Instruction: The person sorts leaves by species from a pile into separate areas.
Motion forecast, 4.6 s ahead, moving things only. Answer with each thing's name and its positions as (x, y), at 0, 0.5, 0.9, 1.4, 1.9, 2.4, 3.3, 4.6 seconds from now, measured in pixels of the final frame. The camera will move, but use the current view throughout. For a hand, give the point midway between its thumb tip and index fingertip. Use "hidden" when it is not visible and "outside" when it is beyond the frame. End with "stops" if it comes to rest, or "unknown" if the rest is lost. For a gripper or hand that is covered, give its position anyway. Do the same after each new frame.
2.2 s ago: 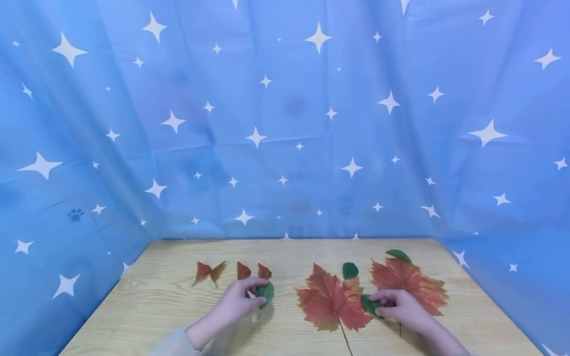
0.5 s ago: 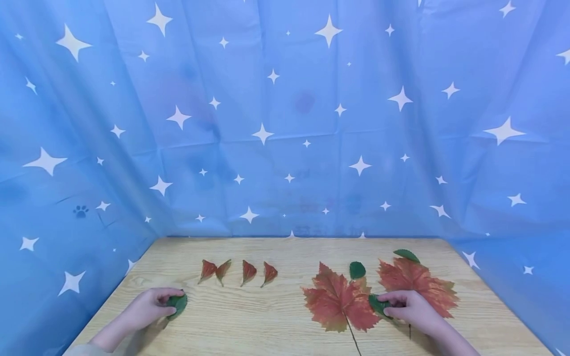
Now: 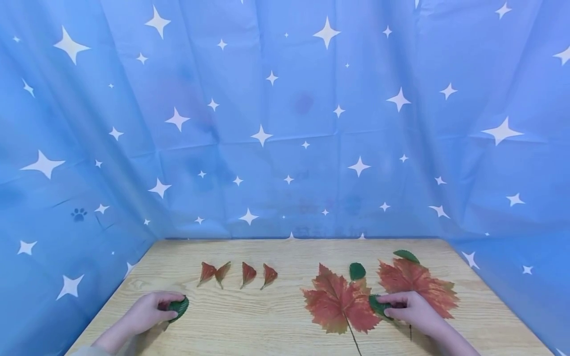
oval green leaf: (379, 307) (379, 305) (379, 299) (361, 286) (341, 283) (304, 291) (243, 286) (201, 306)
right hand: (387, 305) (388, 305) (387, 300) (370, 283) (349, 284) (311, 292) (250, 288) (207, 307)

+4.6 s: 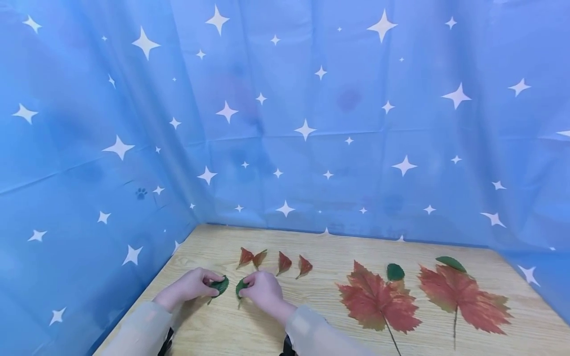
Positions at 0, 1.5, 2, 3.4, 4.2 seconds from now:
left hand: (229, 288) (227, 276) (262, 253) (401, 263) (405, 270)
right hand: (246, 289) (250, 285) (305, 275) (471, 252) (460, 268)

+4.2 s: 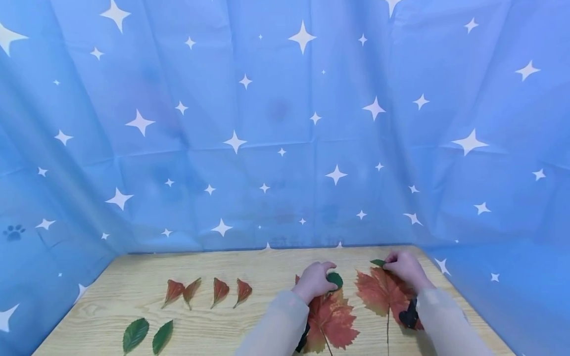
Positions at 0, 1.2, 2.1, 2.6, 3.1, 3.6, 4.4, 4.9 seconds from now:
oval green leaf: (335, 281) (333, 282) (331, 271) (329, 274) (327, 275) (329, 267) (320, 260) (307, 266)
narrow green leaf: (380, 263) (381, 266) (389, 260) (383, 273) (381, 305) (397, 334) stops
left hand: (344, 278) (341, 282) (343, 272) (341, 274) (339, 276) (340, 266) (331, 259) (317, 265)
right hand: (392, 267) (391, 268) (396, 260) (390, 274) (388, 307) (399, 332) (396, 335) (397, 337)

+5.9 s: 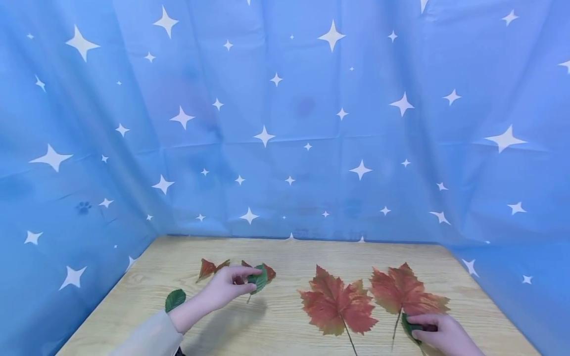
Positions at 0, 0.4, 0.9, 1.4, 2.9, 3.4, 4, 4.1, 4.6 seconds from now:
oval green leaf: (257, 279) (232, 292) (221, 302) (223, 305) stops
narrow green leaf: (411, 326) (411, 327) (410, 326) (400, 312) (255, 295) (245, 300) stops
left hand: (266, 279) (242, 292) (233, 303) (232, 307) (235, 307) (236, 307) (236, 307) (235, 308) (260, 295)
right hand: (413, 327) (415, 327) (413, 326) (404, 313) (259, 300) (249, 306) (248, 306) (249, 303) (285, 281)

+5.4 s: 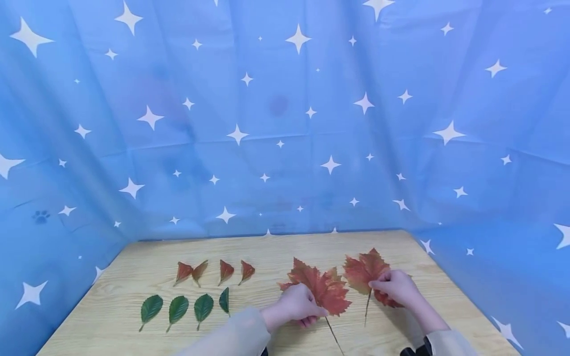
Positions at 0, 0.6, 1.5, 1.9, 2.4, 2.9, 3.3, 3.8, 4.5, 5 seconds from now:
large red maple leaf: (316, 288) (307, 279) (308, 277) (306, 276) (309, 280) (308, 283) (308, 284) (308, 284) (307, 284) (301, 283)
left hand: (329, 318) (312, 312) (298, 303) (295, 302) (294, 305) (294, 306) (295, 311) (293, 312) (292, 311) (291, 308)
right hand: (380, 288) (387, 295) (388, 292) (393, 291) stops

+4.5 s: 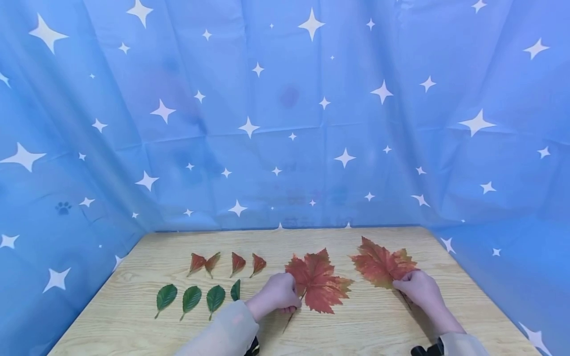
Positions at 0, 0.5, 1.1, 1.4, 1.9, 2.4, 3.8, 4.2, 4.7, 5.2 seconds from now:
large red maple leaf: (318, 281) (311, 279) (311, 282) (302, 277) (302, 274) (292, 269) (305, 278) (301, 277) stops
left hand: (302, 307) (301, 304) (291, 303) (291, 304) (289, 298) (299, 290) (317, 299) (311, 300) (308, 309) (307, 288)

